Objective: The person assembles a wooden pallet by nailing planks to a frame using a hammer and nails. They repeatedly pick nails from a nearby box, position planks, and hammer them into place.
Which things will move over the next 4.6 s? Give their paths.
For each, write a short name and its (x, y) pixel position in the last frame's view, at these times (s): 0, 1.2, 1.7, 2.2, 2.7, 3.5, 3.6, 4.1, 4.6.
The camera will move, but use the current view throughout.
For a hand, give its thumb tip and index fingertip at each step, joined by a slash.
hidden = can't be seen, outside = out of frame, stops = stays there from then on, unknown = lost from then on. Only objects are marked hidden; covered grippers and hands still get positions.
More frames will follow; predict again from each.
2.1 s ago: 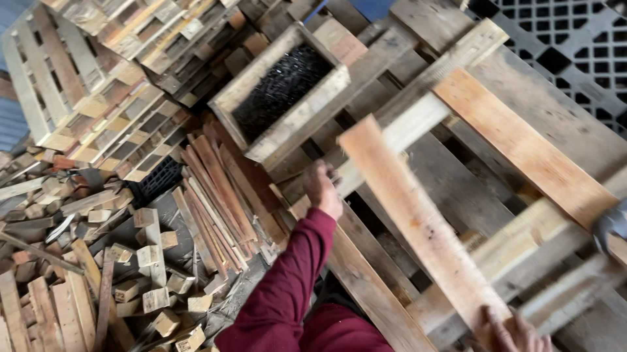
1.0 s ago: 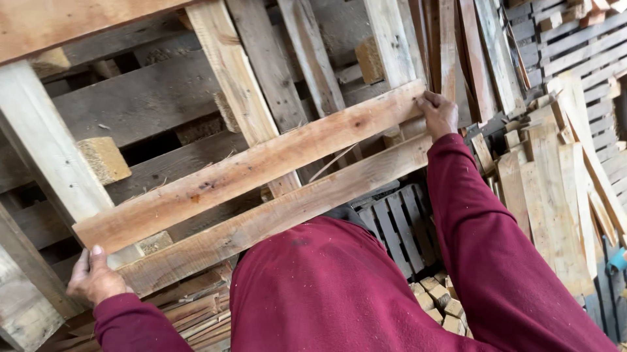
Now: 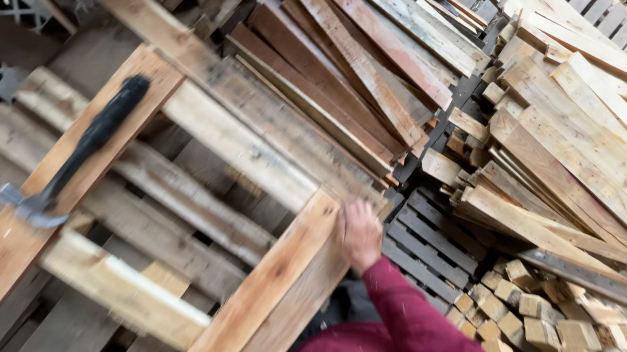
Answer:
pale grey-white plank: (309, 110) (285, 88) (316, 79) (162, 267) (164, 265) (94, 253) (95, 254) (92, 245) (92, 245)
left hand: (277, 283)/(271, 274) (285, 155)/(282, 156) (281, 130)/(262, 115) (161, 293)/(123, 317) (222, 248)/(170, 227) (146, 237)/(81, 233) (144, 236)/(73, 233) (280, 132)/(268, 115) (282, 153)/(274, 149)
right hand: (342, 209)/(346, 202) (306, 112)/(317, 115) (376, 109)/(377, 102) (225, 208)/(224, 193) (292, 136)/(291, 121) (230, 118)/(237, 110) (228, 120)/(235, 110) (272, 111)/(263, 110) (324, 116)/(332, 107)

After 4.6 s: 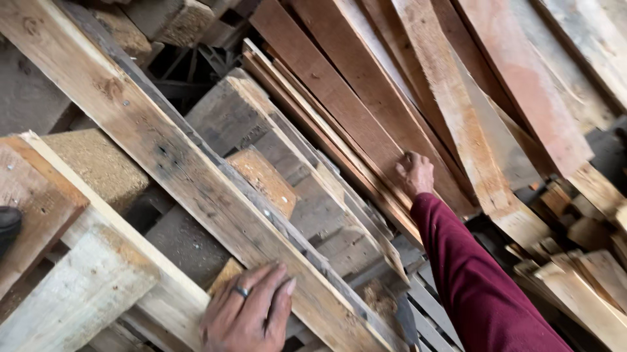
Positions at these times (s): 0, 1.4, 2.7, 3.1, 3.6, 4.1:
tan plank with dark nail holes: (343, 117) (392, 163) outside outside outside outside
reddish rough-sawn plank: hidden (340, 163) outside outside outside outside
left hand: (288, 281)/(280, 265) (301, 242)/(276, 216) outside outside outside outside
right hand: (385, 153)/(403, 139) (443, 235)/(457, 225) (286, 327)/(306, 296) outside (255, 261)/(266, 239) (312, 293)/(324, 277)

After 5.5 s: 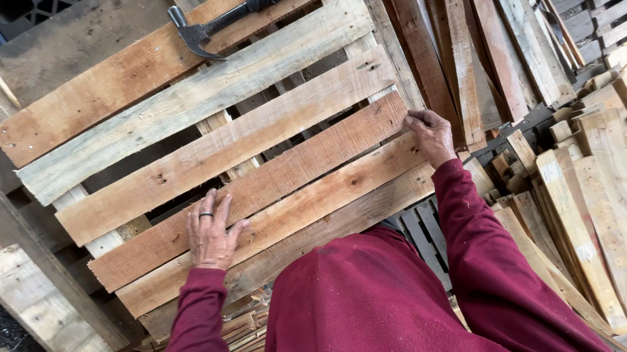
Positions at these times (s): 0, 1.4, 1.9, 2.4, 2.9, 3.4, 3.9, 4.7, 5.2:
pale grey-white plank: (201, 98) (201, 98) (201, 98) (201, 98) (201, 98) (208, 98) (211, 104) (209, 102) (215, 96)
reddish rough-sawn plank: (257, 189) (256, 185) (260, 187) (276, 179) stops
left hand: (249, 223)/(228, 195) (238, 233)/(218, 195) (232, 232)/(216, 198) (250, 192)/(230, 167) (271, 160)/(251, 126) (301, 97)/(291, 68) (325, 72)/(312, 41) (322, 73)/(309, 44) (334, 182)/(323, 156)
right hand: (407, 117)/(406, 111) (415, 114)/(413, 110) (411, 120)/(408, 117) (408, 89)/(406, 85) (387, 84)/(387, 79) (366, 37)/(369, 36) (358, 40)/(361, 36) (425, 49)/(415, 52) (409, 135)/(407, 132)

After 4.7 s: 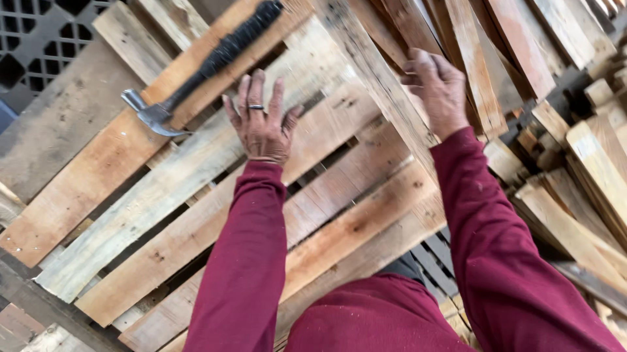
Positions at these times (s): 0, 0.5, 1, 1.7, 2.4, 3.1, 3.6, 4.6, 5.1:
orange plank with dark knot: (313, 254) (313, 254) (313, 254) (313, 254) (313, 254) (298, 264) (292, 264) (293, 266) (315, 239)
tan plank with dark nail holes: (225, 207) (225, 207) (225, 207) (232, 192) (225, 196) stops
reddish rough-sawn plank: (289, 220) (275, 235) (268, 234) (270, 235) (264, 232) (260, 227) stops
left hand: (304, 110)/(282, 84) (338, 221)/(322, 196) (311, 220)/(294, 193) (282, 187)/(270, 160) (315, 222)/(298, 195) (345, 235)/(334, 213) (344, 248)/(335, 220) (352, 241)/(335, 215) (326, 209)/(300, 184)
right hand: (418, 60)/(407, 62) (414, 153)/(412, 147) (405, 143)/(405, 133) (371, 99)/(372, 96) (397, 140)/(398, 133) (425, 164)/(425, 159) (419, 171)/(420, 163) (418, 162)/(417, 153) (397, 134)/(396, 133)

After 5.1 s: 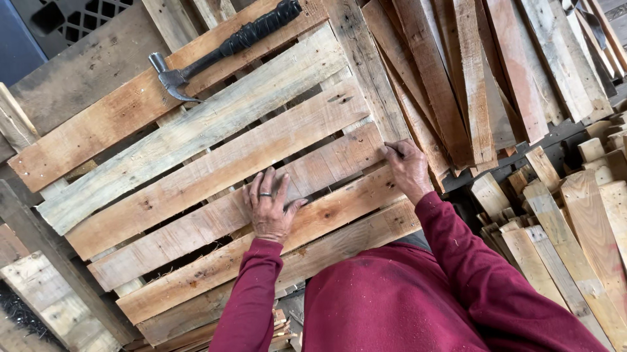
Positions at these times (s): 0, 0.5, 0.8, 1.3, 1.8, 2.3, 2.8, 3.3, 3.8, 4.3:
pale grey-white plank: (201, 127) (200, 136) (192, 134) (197, 139) (195, 140) (190, 136) outside stops
left hand: (307, 202)/(288, 175) (292, 108)/(276, 89) (295, 91)/(274, 69) (308, 106)/(289, 79) (308, 103)/(293, 79) (308, 96)/(294, 74) (297, 118)/(282, 103) (101, 297)/(97, 293) outside outside
right hand: (383, 149)/(384, 148) (361, 80)/(363, 78) (342, 62)/(346, 65) (346, 65)/(347, 69) (350, 64)/(353, 71) (348, 56)/(353, 64) (314, 100)/(314, 95) (190, 245)/(189, 241) (41, 335)/(34, 332) (76, 319)/(72, 314)

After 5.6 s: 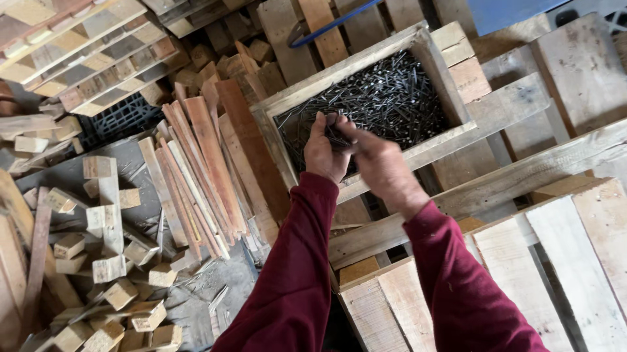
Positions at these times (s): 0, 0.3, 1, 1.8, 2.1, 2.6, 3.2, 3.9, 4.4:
handful of dark nails: (335, 135) (306, 140) (308, 150) (325, 161) (306, 160) (309, 177) outside outside outside
single steel nail: hidden hidden hidden hidden hidden (337, 149) outside hidden hidden
left hand: (319, 110)/(335, 117) (285, 112)/(298, 118) (295, 118)/(311, 126) (331, 134)/(337, 139) (302, 131)/(314, 128) (300, 147)/(309, 140) outside outside outside
right hand: (358, 147)/(347, 130) (347, 148)/(346, 135) (360, 138)/(361, 137) (334, 130)/(336, 125) (335, 138)/(333, 134) (339, 146)/(340, 143) outside outside outside

